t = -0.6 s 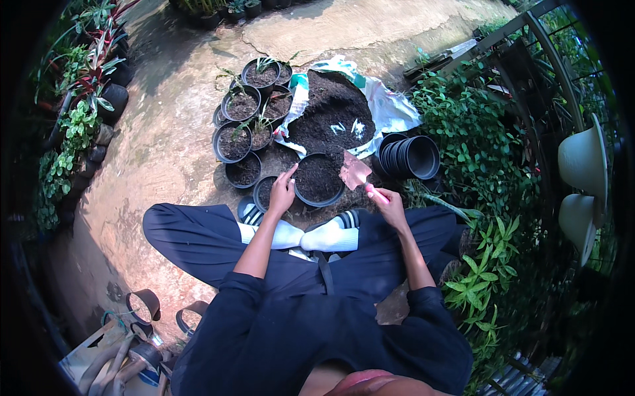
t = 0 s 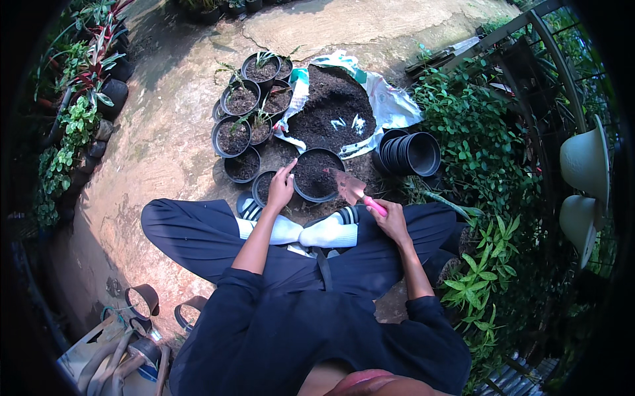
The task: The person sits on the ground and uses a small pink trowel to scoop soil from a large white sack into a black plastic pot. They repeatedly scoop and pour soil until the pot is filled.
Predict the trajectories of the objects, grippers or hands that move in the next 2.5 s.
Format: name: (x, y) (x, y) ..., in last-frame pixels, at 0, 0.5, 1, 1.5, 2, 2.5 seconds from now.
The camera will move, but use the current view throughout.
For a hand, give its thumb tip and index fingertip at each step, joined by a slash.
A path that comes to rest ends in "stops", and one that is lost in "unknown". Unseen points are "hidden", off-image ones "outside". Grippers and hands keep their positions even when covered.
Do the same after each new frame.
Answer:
small pink-handled trowel: (358, 193) (361, 166) (345, 138) (336, 134) (341, 135) (345, 173)
right hand: (370, 207)/(373, 202) (373, 184)/(376, 179) (348, 146)/(354, 154) (338, 139)/(340, 149) (346, 144)/(345, 150) (357, 187)/(358, 185)

